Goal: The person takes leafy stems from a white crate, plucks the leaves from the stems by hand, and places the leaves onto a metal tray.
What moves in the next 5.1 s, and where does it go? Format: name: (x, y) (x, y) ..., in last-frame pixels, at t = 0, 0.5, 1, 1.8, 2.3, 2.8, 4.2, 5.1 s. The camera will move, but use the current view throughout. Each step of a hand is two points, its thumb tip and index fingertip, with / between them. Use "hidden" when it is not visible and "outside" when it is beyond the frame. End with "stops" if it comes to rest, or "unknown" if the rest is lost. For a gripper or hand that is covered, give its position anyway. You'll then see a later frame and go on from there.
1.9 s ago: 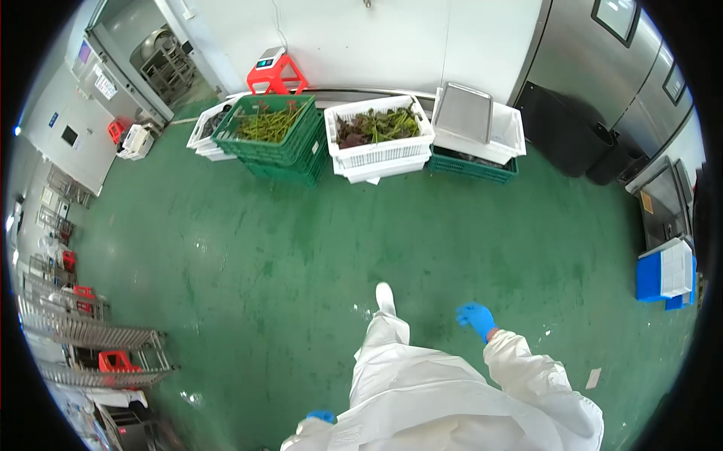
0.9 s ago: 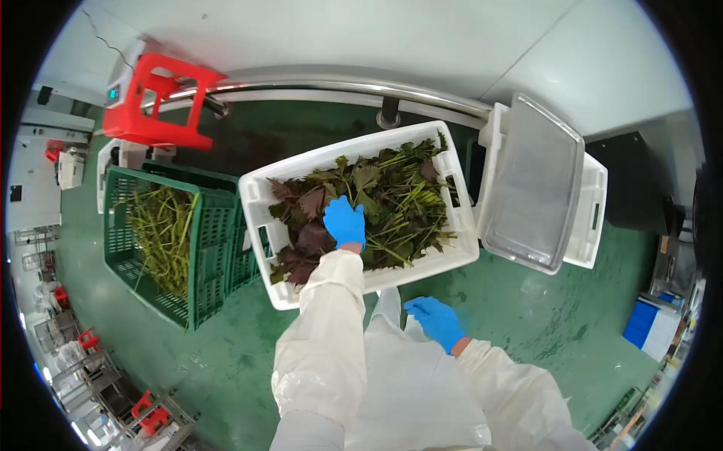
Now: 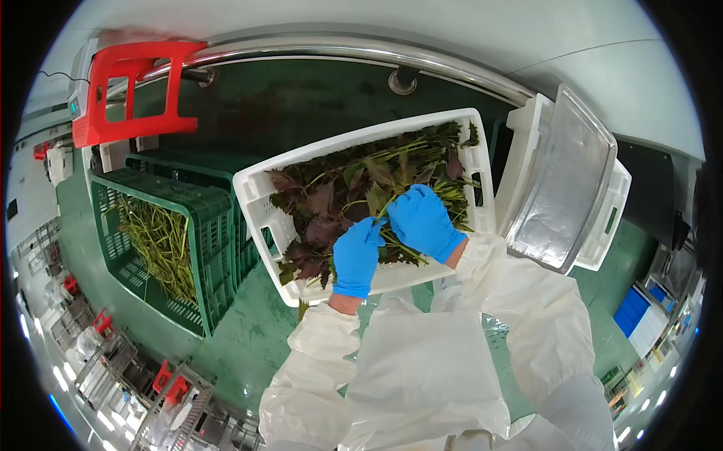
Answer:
bunch of leafy green stems: (377, 216) (399, 216) (413, 213) (385, 222) (402, 237) (389, 244) (388, 258) (352, 262)
handful of green leaves: hidden hidden hidden (474, 210) (430, 211) (459, 215) (420, 250) (415, 247)
left hand: (380, 225)/(380, 220) (396, 220)/(409, 220) (410, 222)/(411, 236) (381, 228)/(391, 231) (395, 246)/(409, 245) (385, 253)/(395, 259) (380, 212)/(394, 207) (371, 294)/(382, 291)
right hand: (401, 214)/(398, 209) (423, 224)/(419, 216) (463, 191)/(460, 182) (475, 182)/(467, 180) (418, 197)/(417, 188) (455, 190)/(454, 194) (408, 267)/(400, 254) (415, 225)/(413, 226)

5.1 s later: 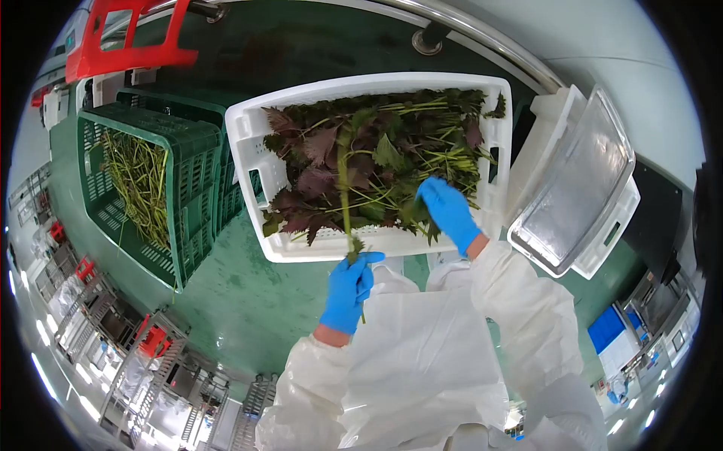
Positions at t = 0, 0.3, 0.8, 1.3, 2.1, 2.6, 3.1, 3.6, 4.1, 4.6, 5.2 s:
bunch of leafy green stems: (348, 220) (314, 209) (360, 129) (382, 135) (442, 144) (427, 155) (410, 151) (387, 145) (381, 151) (350, 168) (390, 186)
handful of green leaves: (420, 214) (431, 206) (449, 190) (508, 206) (512, 191) (505, 191) (499, 190) (493, 190) hidden hidden (441, 195)
left hand: (364, 259)/(377, 257) (342, 246)/(352, 243) (376, 144)/(381, 146) (403, 170)/(417, 160) (447, 199)/(453, 185) (412, 207)/(422, 193) (402, 200)/(408, 195) (404, 192)/(407, 194) (406, 188)/(405, 190) (376, 159)/(388, 156) (403, 183)/(417, 174)
right hand: (424, 190)/(421, 190) (380, 146)/(392, 141) (451, 158)/(441, 159) (507, 189)/(509, 169) (532, 170)/(528, 168) (477, 195)/(471, 181) (468, 202)/(466, 189) (504, 164)/(501, 159) (448, 190)/(450, 179) (492, 217)/(481, 190) (438, 221)/(421, 201)

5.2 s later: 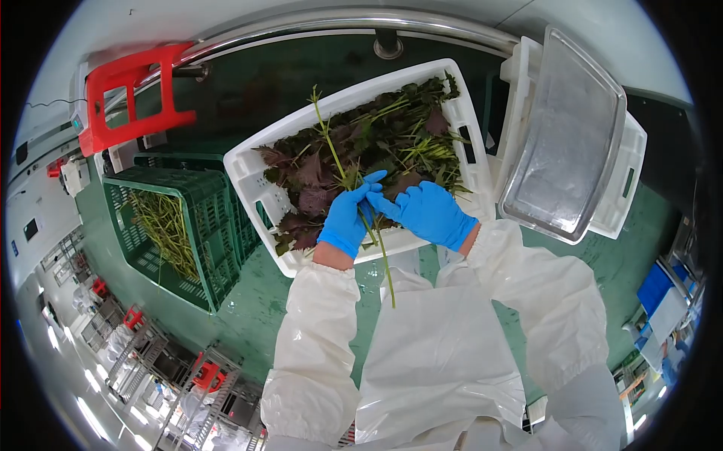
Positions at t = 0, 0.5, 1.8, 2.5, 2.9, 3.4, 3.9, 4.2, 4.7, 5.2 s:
bunch of leafy green stems: (350, 189) (368, 201) (400, 163) (513, 164) (305, 233) (269, 237) (317, 177) (280, 198) (292, 204) (303, 197)
handful of green leaves: (407, 186) (405, 186) (491, 196) (568, 148) (552, 163) stops
left hand: (365, 184)/(379, 173) (377, 215)/(386, 217) (422, 194)/(433, 200) (509, 210)/(513, 217) (342, 250)/(355, 241) (292, 253)/(311, 245) (334, 205)/(338, 199) (307, 203)/(317, 197) (317, 216)/(324, 224) (321, 213)/(329, 216)
right hand: (401, 210)/(373, 196) (399, 203)/(399, 200) (500, 182)/(499, 179) (578, 146)/(576, 143) (418, 187)/(410, 179) (334, 191)/(334, 187) (336, 207)/(328, 193) (357, 211)/(343, 193) (366, 211)/(339, 204) (362, 195)/(352, 188)

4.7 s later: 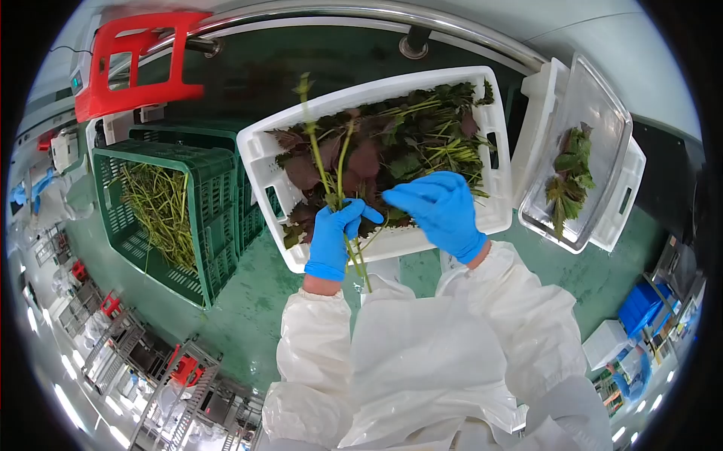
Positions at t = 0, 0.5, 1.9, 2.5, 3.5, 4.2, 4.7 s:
bunch of leafy green stems: (331, 189) (348, 182) (303, 230) (342, 215) (350, 206) (361, 205) (374, 207)
handful of green and purple leaves: hidden hidden hidden hidden hidden (444, 232) (430, 220)
left hand: (359, 205)/(365, 214) (368, 202)/(376, 205) (317, 223)/(331, 221) (338, 199)/(352, 185) (351, 205)/(374, 187) (375, 217)/(400, 215) (385, 221)/(403, 224)
right hand: (415, 204)/(392, 193) (407, 186)/(398, 178) (367, 225)/(365, 233) (401, 218)/(395, 216) (395, 264)/(393, 258) (442, 199)/(432, 198) (430, 193)/(428, 192)

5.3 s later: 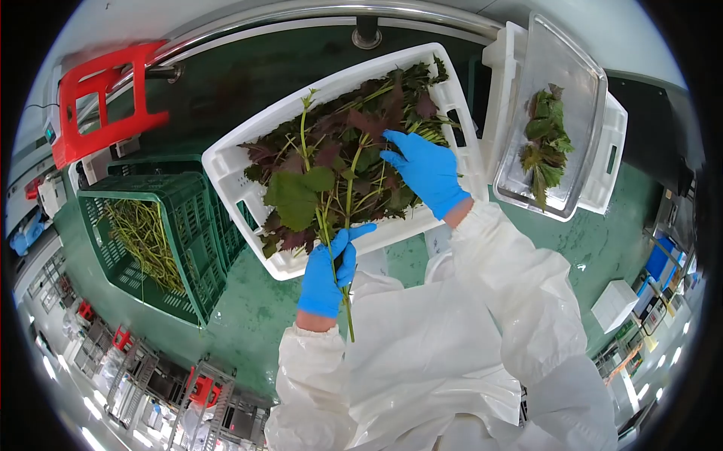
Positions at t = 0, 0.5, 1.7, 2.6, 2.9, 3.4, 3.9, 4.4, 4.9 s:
bunch of leafy green stems: (328, 203) (320, 208) (330, 182) (318, 188) (351, 184) (339, 178) (344, 174) (348, 179) (341, 180)
handful of green and purple leaves: (420, 183) (443, 161) (459, 222) (427, 227) (418, 229) (435, 205) (451, 182) (447, 181) (442, 181)
left hand: (344, 231)/(367, 230) (335, 234)/(358, 234) (335, 215)/(332, 208) (326, 221)/(327, 213) (348, 219)/(339, 204) (334, 213)/(322, 190) (331, 211)/(321, 184) (335, 211)/(327, 194) (349, 210)/(341, 211)
right hand: (388, 153)/(390, 135) (429, 128)/(432, 132) (446, 169)/(430, 175) (407, 216)/(403, 212) (404, 205)/(406, 203) (408, 207)/(413, 206) (450, 150)/(447, 151) (381, 180)/(383, 173) (417, 154)/(417, 151)

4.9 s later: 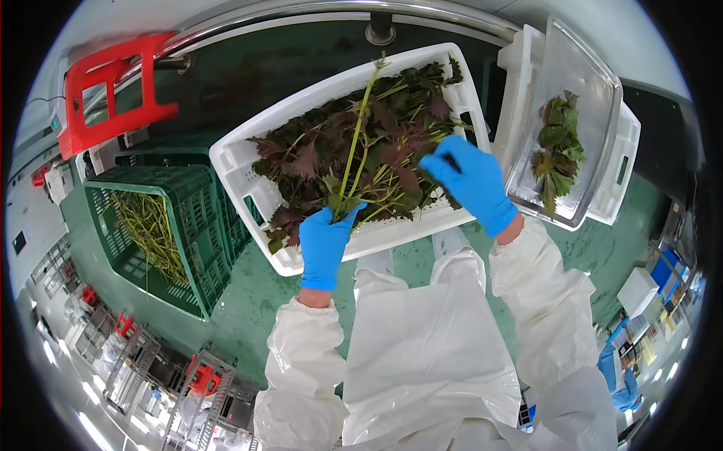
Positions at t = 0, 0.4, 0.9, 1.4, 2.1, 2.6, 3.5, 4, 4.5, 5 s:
bunch of leafy green stems: (349, 180) (359, 183) (364, 156) (440, 140) (419, 180) (350, 193) (315, 230) (316, 227) (317, 235) (308, 248)
handful of green and purple leaves: (452, 186) (438, 191) (422, 197) (554, 186) (567, 178) stops
left hand: (356, 212)/(348, 213) (348, 218)/(340, 216) (381, 202)/(378, 194) (439, 195)/(426, 186) (394, 226)/(386, 214) (343, 249)/(350, 250) (311, 269)/(334, 286) (317, 273)/(336, 283) (318, 277)/(339, 294) (304, 284)/(320, 303)
right hand: (428, 160)/(428, 157) (413, 186)/(399, 183) (399, 197)/(399, 192) (568, 156)/(572, 152) (469, 179)/(451, 167) (482, 127)/(475, 128) (383, 169)/(381, 150) (395, 158)/(375, 154) (441, 116)/(437, 122) (357, 180)/(361, 165)

